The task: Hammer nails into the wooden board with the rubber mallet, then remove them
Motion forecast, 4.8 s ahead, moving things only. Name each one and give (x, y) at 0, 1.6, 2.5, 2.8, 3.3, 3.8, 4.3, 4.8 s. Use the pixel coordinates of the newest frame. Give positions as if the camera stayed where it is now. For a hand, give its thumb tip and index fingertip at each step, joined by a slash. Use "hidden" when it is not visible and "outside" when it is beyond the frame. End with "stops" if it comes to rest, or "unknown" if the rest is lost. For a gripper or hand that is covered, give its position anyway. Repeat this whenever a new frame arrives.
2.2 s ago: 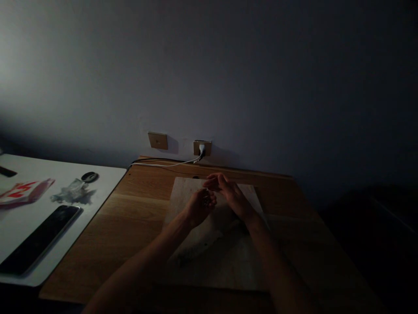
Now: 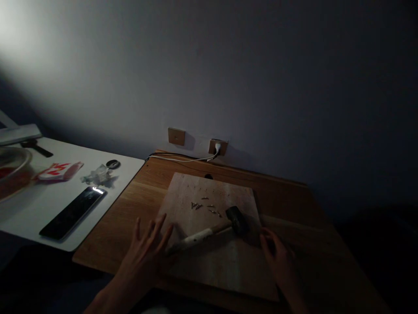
black rubber mallet with white grip: (214, 229) hidden (163, 203) (169, 204) (185, 201) (149, 196) (159, 197) (160, 196)
small metal nail: hidden (238, 196) (239, 197) (239, 197) (241, 199) (190, 186) stops
right hand: (261, 236)/(259, 229) (234, 195)/(231, 196) (240, 198)/(236, 197) (239, 198)/(237, 195) (239, 195)/(238, 187) (191, 186)/(187, 176) stops

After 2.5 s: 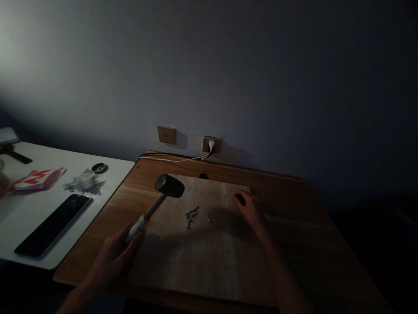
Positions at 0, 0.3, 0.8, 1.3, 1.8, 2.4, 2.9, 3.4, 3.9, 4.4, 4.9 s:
black rubber mallet with white grip: (153, 210) (160, 211) (176, 206) (138, 204) (150, 204) (151, 203) (163, 198) (154, 199) (156, 201) (154, 200) (170, 200)
small metal nail: (236, 197) (235, 197) (237, 199) (184, 188) stops
small metal nail: hidden hidden hidden hidden hidden hidden hidden (187, 212) (190, 188) stops
left hand: (143, 233)/(142, 234) (148, 235)/(145, 238) (163, 226)/(159, 230) (132, 228)/(127, 235) (138, 228)/(136, 232) (140, 225)/(137, 232) (146, 218)/(146, 219) (145, 224)/(144, 226) (145, 224)/(142, 231) (144, 222)/(145, 225) (151, 220)/(149, 224)
right hand: (236, 197)/(233, 197) (236, 198)/(233, 194) (235, 195)/(234, 187) (185, 188)/(180, 177) (184, 188)/(179, 177) (185, 188)/(180, 177) (188, 192)/(185, 175) (192, 211)/(185, 212) (195, 189)/(187, 185) (191, 188)/(183, 182) (191, 191)/(188, 177)

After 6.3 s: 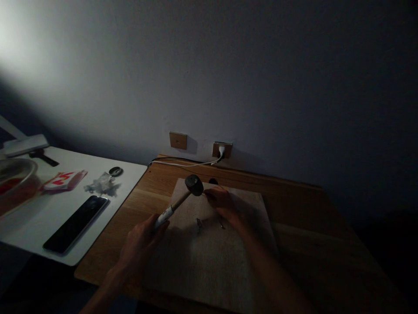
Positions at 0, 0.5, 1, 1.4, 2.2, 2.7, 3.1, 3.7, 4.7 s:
black rubber mallet with white grip: (177, 204) (178, 204) (189, 201) (180, 200) (180, 205) (182, 205) (195, 203) (186, 200) (197, 199)
small metal nail: (222, 225) (222, 225) (222, 225) (218, 214) (210, 196) (211, 196) (221, 196) (212, 195) hidden
left hand: (165, 224)/(162, 229) (165, 224)/(162, 230) (172, 219)/(169, 220) (167, 221)/(163, 227) (167, 226)/(162, 233) (169, 226)/(166, 231) (179, 220)/(176, 221) (172, 220)/(168, 226) (181, 218)/(178, 219)
right hand: (208, 195)/(202, 194) (208, 196)/(202, 192) (228, 216)/(217, 214) (223, 236)/(223, 239) (214, 195)/(211, 195) (212, 196)/(211, 195) (220, 203)/(219, 193) (221, 203)/(215, 202) (220, 217)/(212, 214)

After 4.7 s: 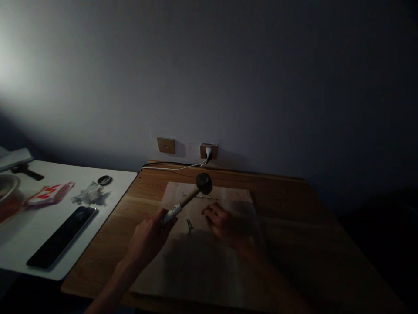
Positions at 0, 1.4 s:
small metal nail: (203, 213) (216, 198)
right hand: (208, 216)/(201, 214) (223, 199)/(215, 198)

